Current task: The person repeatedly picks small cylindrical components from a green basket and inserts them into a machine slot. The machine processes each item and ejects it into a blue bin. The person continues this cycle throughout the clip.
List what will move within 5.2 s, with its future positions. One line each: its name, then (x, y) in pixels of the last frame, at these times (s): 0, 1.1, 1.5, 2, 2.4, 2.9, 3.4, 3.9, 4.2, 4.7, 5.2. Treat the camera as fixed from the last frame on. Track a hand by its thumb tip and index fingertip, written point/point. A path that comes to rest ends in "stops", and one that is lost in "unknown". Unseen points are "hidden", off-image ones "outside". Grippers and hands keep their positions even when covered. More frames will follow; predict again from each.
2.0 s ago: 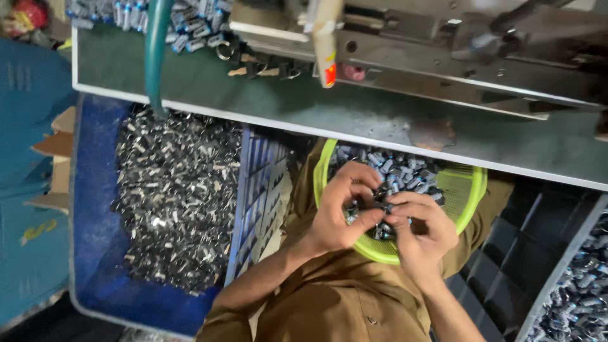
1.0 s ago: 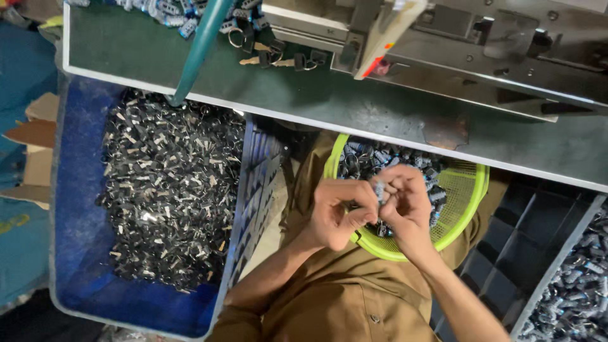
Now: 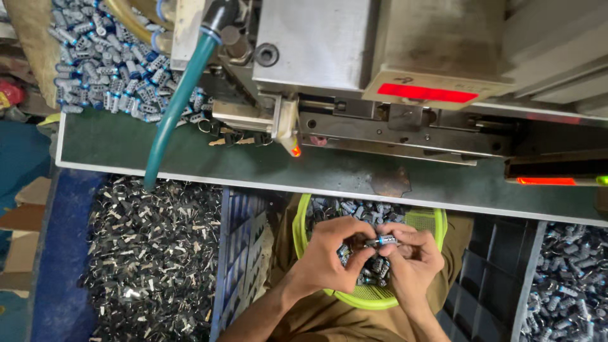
grey and blue lock cylinder: (386, 240) (421, 103) (447, 151) (392, 237) hidden hidden hidden hidden hidden hidden hidden
left hand: (368, 248)/(369, 237) (406, 160)/(386, 125) (413, 152)/(393, 120) (400, 137)/(397, 130) (396, 143)/(390, 131) (385, 142)/(388, 127) (397, 133)/(396, 127) (402, 145)/(400, 140) (407, 150)/(401, 144) (413, 156)/(401, 148) (414, 156)/(405, 139)
right hand: (386, 241)/(398, 238) (429, 104)/(439, 102) (446, 139)/(480, 149) (385, 238)/(395, 231) (395, 227)/(396, 206) (369, 139)/(377, 115) (580, 144)/outside (600, 2)/outside outside (547, 29)/outside outside

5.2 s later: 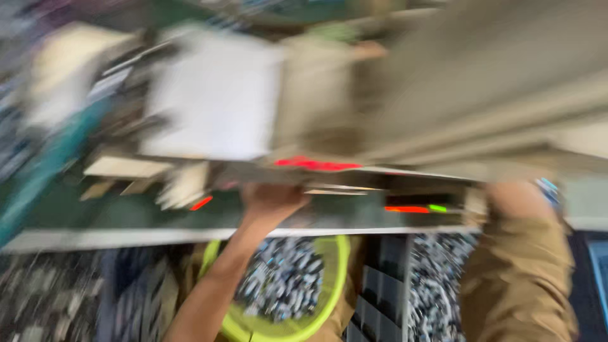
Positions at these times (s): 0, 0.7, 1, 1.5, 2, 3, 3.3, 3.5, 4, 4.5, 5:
left hand: (314, 189)/(305, 174) (283, 169)/(270, 157) (272, 167)/(259, 153) (241, 168)/(235, 150) (391, 77)/(398, 39) outside outside outside outside (319, 175)/(314, 159) (268, 273)/(263, 271)
right hand: (420, 81)/(420, 60) outside outside (342, 239)/(351, 225) (329, 228)/(338, 223) (311, 222)/(304, 217) (325, 229)/(324, 224) (345, 215)/(353, 215) (372, 210)/(378, 209) (287, 272)/(279, 257) (303, 282)/(295, 263)

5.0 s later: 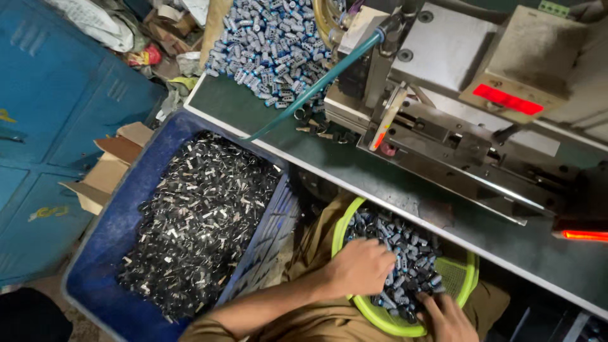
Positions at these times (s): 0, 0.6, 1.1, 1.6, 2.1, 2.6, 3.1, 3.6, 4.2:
grey and blue lock cylinder: hidden hidden (422, 283) (422, 275) (480, 234) hidden hidden hidden hidden
black-headed key: hidden hidden (397, 267) (388, 264) (378, 262) hidden hidden hidden hidden
grey and blue lock cylinder: hidden hidden hidden hidden hidden hidden (417, 278) (409, 266) (457, 171)
left hand: (388, 271)/(383, 268) (390, 284)/(377, 286) (419, 274)/(419, 263) (405, 276)/(409, 271) (378, 253)/(380, 250) (373, 240)/(373, 260) (402, 270)/(405, 256) (356, 260)/(362, 248) (375, 264)/(397, 257)
right hand: (415, 307)/(415, 283) (448, 280)/(465, 283) (413, 283)/(428, 278) (418, 281)/(429, 274) (478, 232)/(506, 237) (487, 219)/(481, 204) (416, 282)/(431, 280) (414, 264)/(421, 265) (476, 176)/(472, 165)

